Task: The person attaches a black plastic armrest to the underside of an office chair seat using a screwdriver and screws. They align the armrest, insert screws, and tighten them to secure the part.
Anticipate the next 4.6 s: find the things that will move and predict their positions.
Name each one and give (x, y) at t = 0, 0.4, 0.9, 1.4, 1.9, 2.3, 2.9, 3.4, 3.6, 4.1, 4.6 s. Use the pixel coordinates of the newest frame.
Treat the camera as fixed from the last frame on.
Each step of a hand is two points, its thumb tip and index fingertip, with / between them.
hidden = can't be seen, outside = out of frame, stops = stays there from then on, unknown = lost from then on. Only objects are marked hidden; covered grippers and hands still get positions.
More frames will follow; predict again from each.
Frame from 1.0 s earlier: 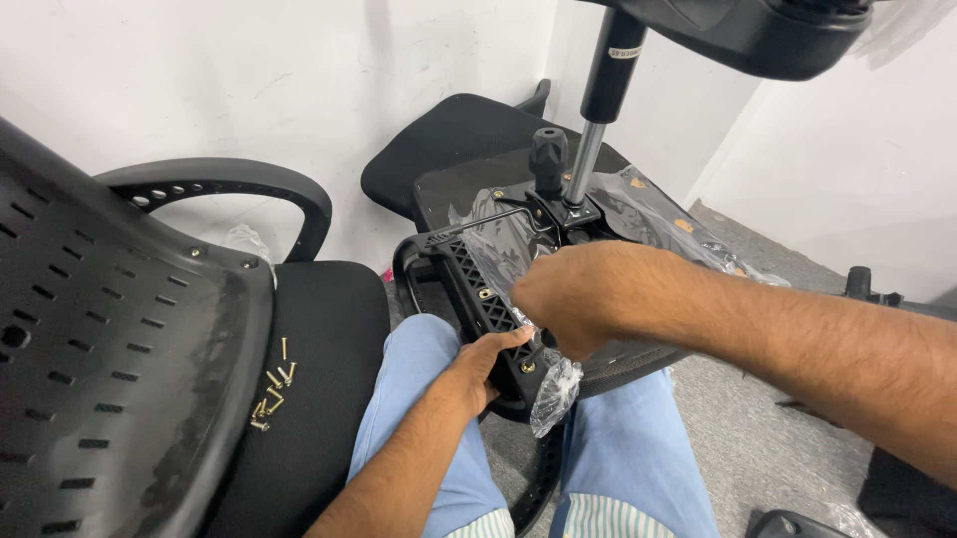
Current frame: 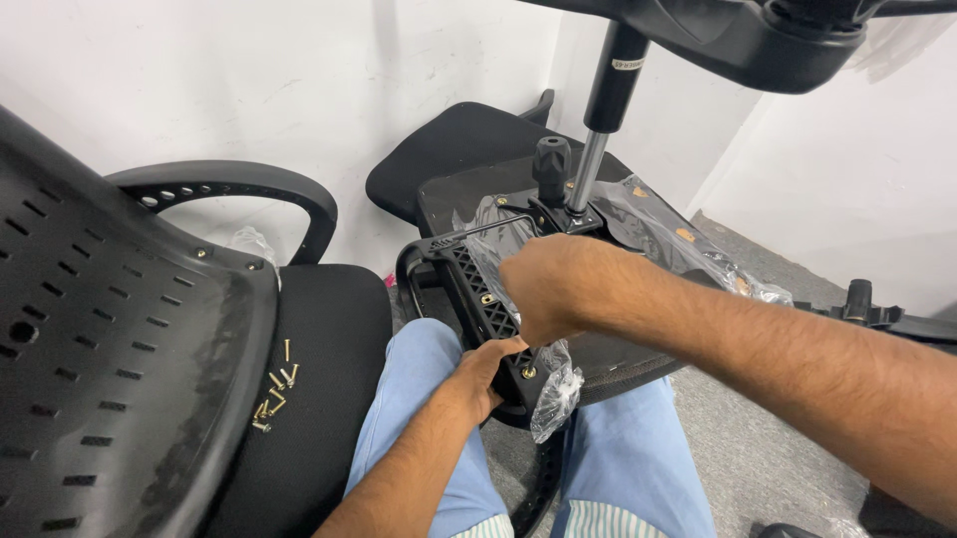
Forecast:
right hand: (541, 337)/(557, 311) (560, 308)/(558, 312) (563, 321)/(560, 308) (581, 325)/(564, 322) (573, 317)/(570, 313) (570, 323)/(573, 322) (577, 320)/(561, 331) (568, 315)/(560, 320) (566, 323)/(567, 321) (570, 324)/(565, 325) (569, 321)/(557, 321)

